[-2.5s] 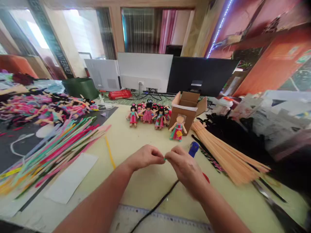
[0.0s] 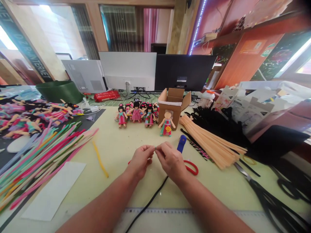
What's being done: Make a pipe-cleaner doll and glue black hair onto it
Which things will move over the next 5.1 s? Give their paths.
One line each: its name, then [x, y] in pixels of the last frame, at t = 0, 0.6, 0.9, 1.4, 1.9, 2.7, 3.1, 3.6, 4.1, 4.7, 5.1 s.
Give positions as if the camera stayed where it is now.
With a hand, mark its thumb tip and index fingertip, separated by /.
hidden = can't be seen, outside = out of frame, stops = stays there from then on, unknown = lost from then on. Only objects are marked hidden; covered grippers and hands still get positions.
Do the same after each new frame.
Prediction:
teal pipe cleaner with coiled end: [155, 148] [155, 154] [155, 150] [156, 150] [154, 151] [153, 150] [155, 154] [157, 151] [158, 155] [154, 151] [155, 150]
left hand: [157, 146]/[153, 151] [156, 155]/[152, 156] [156, 147]/[152, 150] [155, 145]/[154, 152] [156, 152]/[153, 153] [157, 149]/[154, 152] [156, 155]/[154, 156] [158, 149]/[154, 152] [157, 153]/[152, 157] [157, 147]/[154, 150] [155, 145]/[155, 152]

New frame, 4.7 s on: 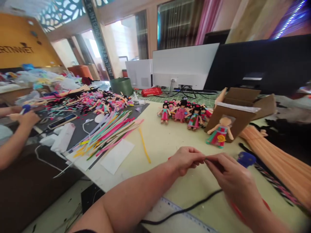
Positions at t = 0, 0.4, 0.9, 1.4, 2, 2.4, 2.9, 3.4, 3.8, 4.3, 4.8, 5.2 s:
teal pipe cleaner with coiled end: [205, 159] [206, 159] [207, 160] [207, 161] [213, 168] [210, 163] [208, 163] [208, 165] [205, 161] [212, 161] stops
left hand: [211, 157]/[204, 158] [209, 154]/[205, 160] [210, 160]/[202, 159] [210, 159]/[201, 158] [211, 166]/[203, 167] [212, 161]/[203, 163] [209, 158]/[202, 164] [210, 166]/[202, 165] [210, 160]/[203, 159] [213, 157]/[203, 159] [213, 162]/[204, 162] [212, 159]/[204, 162]
right hand: [207, 160]/[206, 161] [210, 160]/[208, 162] [208, 161]/[207, 163] [208, 162]/[206, 161] [211, 170]/[207, 168] [209, 164]/[211, 166] [210, 164]/[209, 165] [209, 166]/[206, 166] [206, 163]/[205, 163] [209, 159]/[209, 159] [209, 164]/[211, 166] [212, 162]/[212, 165]

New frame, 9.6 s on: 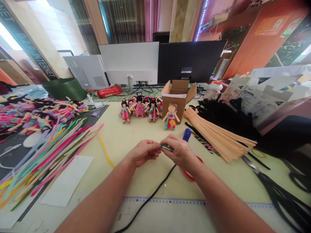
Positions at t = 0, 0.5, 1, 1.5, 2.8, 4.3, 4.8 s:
teal pipe cleaner with coiled end: [163, 146] [160, 142] [156, 140] [152, 133] [153, 131] [158, 134] [160, 138]
large black-handled scissors: [267, 183] [267, 183] [267, 183] [267, 183] [295, 205] [177, 163] [175, 157]
left hand: [162, 145]/[160, 148] [160, 141]/[156, 143] [156, 138]/[153, 139] [146, 132]/[143, 132] [148, 132]/[145, 133] [152, 135]/[150, 137] [155, 139]/[154, 142]
right hand: [163, 147]/[160, 147] [164, 144]/[163, 145] [162, 144]/[159, 144] [199, 131]/[197, 133] outside/[297, 205] [172, 170]/[172, 161] [172, 168]/[170, 154]

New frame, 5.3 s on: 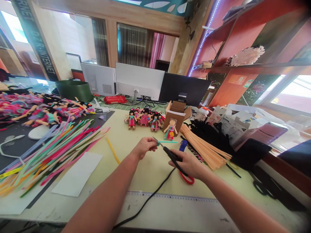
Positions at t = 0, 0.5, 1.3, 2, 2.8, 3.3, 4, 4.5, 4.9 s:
teal pipe cleaner with coiled end: [163, 142] [156, 142] [157, 144] [166, 150] stops
large black-handled scissors: [172, 156] [169, 154] [228, 189] [224, 183] stops
short teal pipe-cleaner offcut: hidden [163, 145] [156, 154] stops
left hand: [159, 143]/[157, 144] [157, 142]/[154, 143] [160, 143]/[157, 144] [167, 150]/[166, 152] [166, 152]/[165, 154] [168, 150]/[166, 151] stops
right hand: [170, 162]/[168, 157] [166, 159]/[166, 157] [240, 203]/[239, 197] [167, 149]/[165, 151] [169, 153]/[169, 155] [169, 150]/[169, 153] [168, 150]/[169, 152] [168, 148]/[170, 150] [169, 148]/[170, 149]

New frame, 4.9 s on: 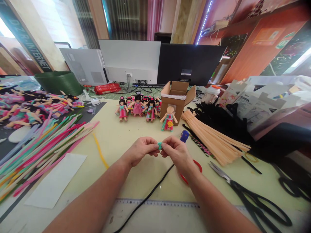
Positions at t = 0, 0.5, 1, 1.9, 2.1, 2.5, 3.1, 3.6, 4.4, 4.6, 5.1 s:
teal pipe cleaner with coiled end: [160, 146] [155, 140] [147, 134] stops
blue hot glue gun: [184, 137] [184, 137] [179, 131] [171, 141] stops
left hand: [162, 146]/[158, 148] [156, 140]/[152, 142] [148, 134]/[146, 137] stops
right hand: [161, 144]/[164, 146] [185, 136]/[190, 135] [172, 138]/[171, 136] [164, 144]/[164, 150] [164, 144]/[165, 151] [163, 145]/[167, 153] [163, 144]/[167, 153] [163, 144]/[166, 153] [163, 144]/[168, 156] stops

